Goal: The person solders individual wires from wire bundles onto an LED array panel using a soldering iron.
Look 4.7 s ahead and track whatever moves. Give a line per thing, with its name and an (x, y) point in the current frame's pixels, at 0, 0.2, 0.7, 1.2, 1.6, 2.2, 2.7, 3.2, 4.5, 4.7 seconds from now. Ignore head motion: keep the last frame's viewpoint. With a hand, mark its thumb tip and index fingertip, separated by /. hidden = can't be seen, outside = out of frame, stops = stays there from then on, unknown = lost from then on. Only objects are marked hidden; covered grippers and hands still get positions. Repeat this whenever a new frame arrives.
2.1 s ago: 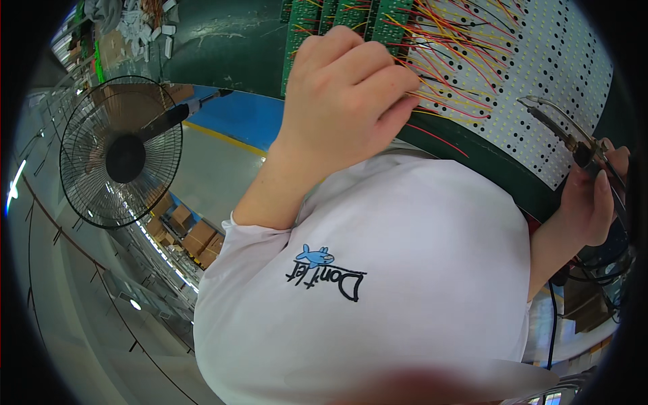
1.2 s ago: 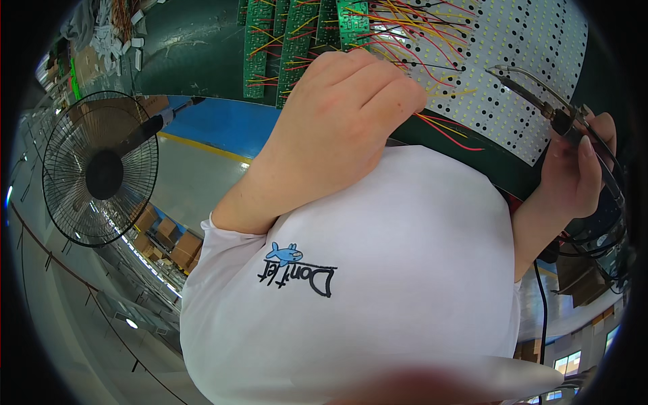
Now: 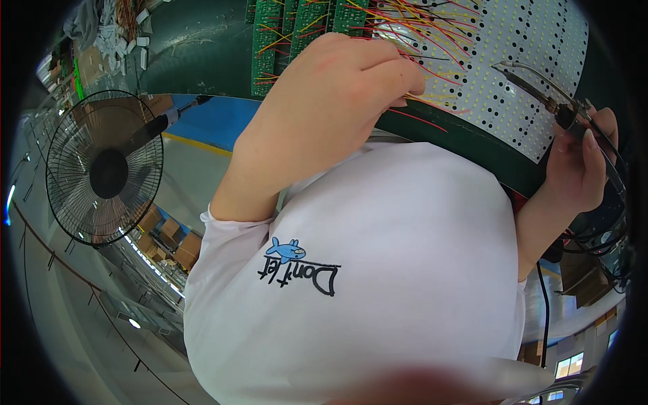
soldering iron with solder feed tube: (566, 116) (567, 115) (567, 117) (556, 128) (552, 132) (545, 140) (549, 138) (545, 140) (532, 133) (533, 133)
left hand: (392, 98)/(412, 89) (378, 87)/(381, 83) (400, 97)/(411, 96) (410, 93)/(408, 97) (410, 96)/(408, 96) (414, 87)/(413, 85) (423, 106)/(429, 101) (422, 90)/(441, 88) (421, 84)/(441, 82) (419, 85)/(436, 83)
right hand: (588, 135)/(589, 121) (589, 131)/(592, 127) (589, 131)/(591, 127) (577, 149)/(579, 145) (574, 151)/(577, 148) (565, 153)/(570, 157) (571, 158)/(573, 154) (563, 155)/(570, 158) (546, 147)/(562, 150) (549, 148)/(562, 151)

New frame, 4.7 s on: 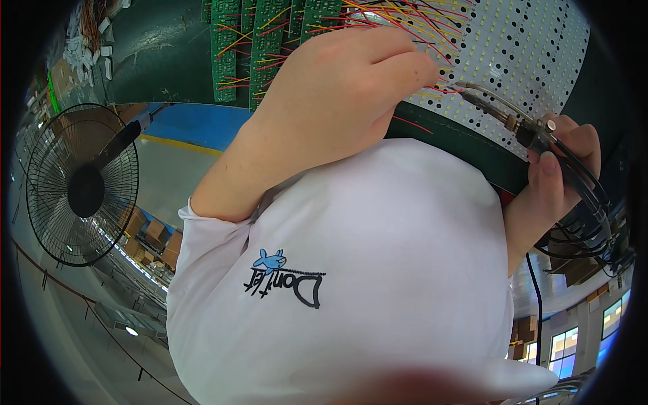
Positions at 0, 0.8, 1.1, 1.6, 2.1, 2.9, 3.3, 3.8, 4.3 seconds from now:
soldering iron with solder feed tube: (528, 134) (543, 144) (533, 146) (525, 145) (526, 144) (545, 145) (547, 140) (539, 145) (539, 144)
left hand: (400, 80)/(420, 78) (410, 99)/(423, 93) (413, 96)/(424, 92) (423, 98)/(425, 91) unknown
right hand: (546, 153)/(558, 152) (566, 169)/(570, 163) (553, 163)/(562, 162) (543, 169)/(557, 161) (542, 161)/(556, 163) (566, 168)/(569, 162) (570, 168)/(571, 157) (560, 160)/(566, 161) (559, 165)/(566, 158)

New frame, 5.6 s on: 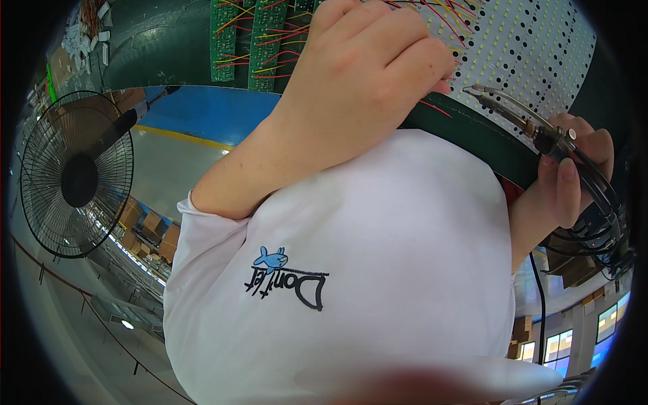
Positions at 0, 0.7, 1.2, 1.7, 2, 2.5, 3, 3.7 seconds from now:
soldering iron with solder feed tube: (546, 141) (534, 133) (536, 135) (551, 137) (549, 139) (547, 131) (529, 138) (544, 142)
left hand: (436, 79)/(442, 64) (441, 73)/(443, 59) (431, 71)/(437, 56) (407, 114)/(415, 108) (404, 82)/(417, 73) (418, 82)/(430, 69) (421, 76)/(431, 65) (417, 74)/(425, 67)
right hand: (565, 163)/(571, 154) (550, 160)/(566, 150) (553, 158)/(567, 152) (572, 161)/(578, 155) (569, 164)/(575, 157) (566, 154)/(573, 149) (546, 162)/(562, 151) (561, 164)/(570, 153)

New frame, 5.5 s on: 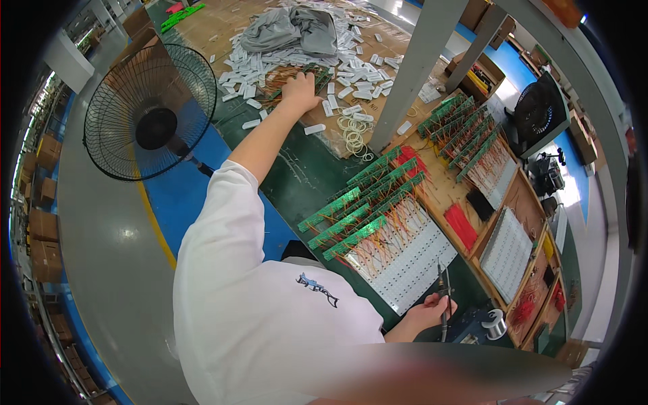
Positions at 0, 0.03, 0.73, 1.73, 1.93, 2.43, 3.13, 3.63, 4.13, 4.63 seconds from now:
soldering iron with solder feed tube: (443, 302) (445, 300) (446, 298) (447, 298) (445, 298) (440, 294) (442, 300) (463, 310) (469, 306) (476, 288)
green circuit board strip with wires: (283, 93) (283, 92) (289, 43) (307, 182) stops
green circuit board strip with wires: (321, 80) (321, 80) (321, 80) (321, 80) (321, 80) (330, 86) (331, 70) (428, 230) (414, 221) (403, 222)
left hand: (318, 97)/(308, 82) (315, 95)/(307, 80) (288, 59)/(284, 48) (307, 111)/(304, 102) (313, 95)/(307, 87) (307, 91)/(300, 87) (283, 73)/(280, 66) (410, 206)/(417, 220) (397, 205)/(407, 207) (407, 206)/(402, 195)
right hand: (446, 297)/(446, 300) (446, 296)/(446, 300) (447, 296)/(447, 299) (448, 297)/(447, 300) (447, 300)/(447, 302) (442, 297)/(444, 300) (443, 301)/(444, 303) (465, 316)/(464, 316) (472, 309)/(470, 308) (479, 291)/(478, 292)

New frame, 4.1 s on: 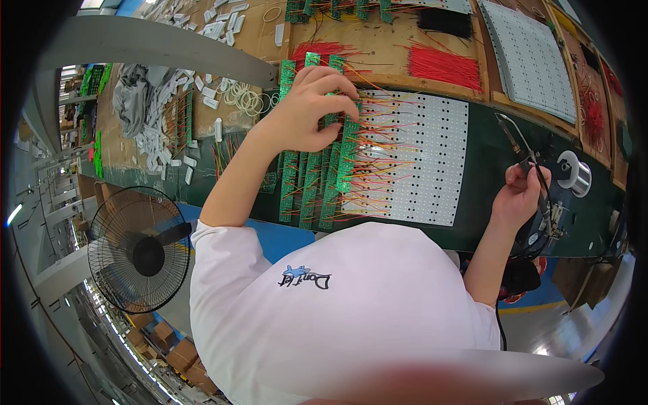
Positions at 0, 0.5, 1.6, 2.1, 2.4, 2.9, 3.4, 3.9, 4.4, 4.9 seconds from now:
soldering iron with solder feed tube: (529, 167) (522, 138) (523, 141) (523, 141) (523, 140) (524, 140) (523, 141) (524, 141) (517, 141) (475, 115)
green circuit board strip with wires: (348, 145) (349, 145) (350, 131) (352, 113) (355, 116) (358, 115) (351, 113) (353, 120) (332, 89) (332, 89)
left hand: (339, 122)/(348, 115) (355, 107)/(341, 101) (367, 87)/(366, 82) (360, 74)/(360, 67) (374, 77)/(377, 67) (378, 78)/(378, 77) (365, 65)/(365, 68) (390, 86)/(387, 82) (391, 82)/(390, 79) (391, 90)/(391, 87)
right hand: (534, 170)/(531, 169) (529, 140)/(528, 142) (527, 143)/(526, 144) (528, 143)/(528, 144) (528, 141)/(527, 144) (529, 143)/(527, 144) (530, 142)/(528, 143) (529, 144)/(528, 146) (522, 136)/(528, 143) (479, 118)/(489, 121)

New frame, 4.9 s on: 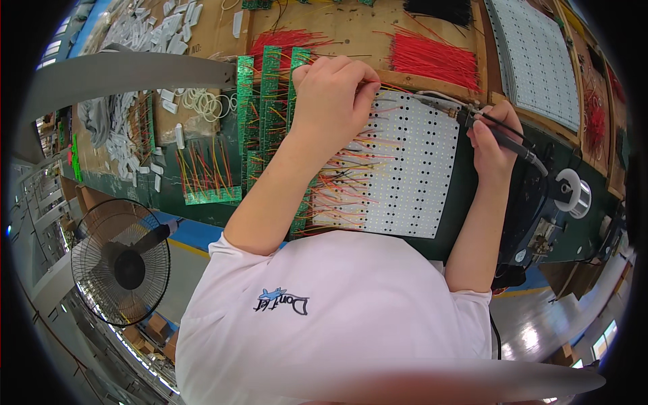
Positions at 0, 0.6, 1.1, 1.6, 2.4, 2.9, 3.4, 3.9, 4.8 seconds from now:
soldering iron with solder feed tube: (470, 119) (468, 123) (463, 124) (464, 122) (478, 132) (468, 130) (461, 129) (470, 129) (461, 128)
right hand: (474, 123)/(485, 127) (475, 129)/(485, 130) (469, 130)/(482, 132) (469, 128)/(482, 132) (491, 136)/(502, 139) (478, 136)/(492, 138) (470, 135)/(486, 138) (480, 134)/(494, 138) (469, 136)/(484, 137)

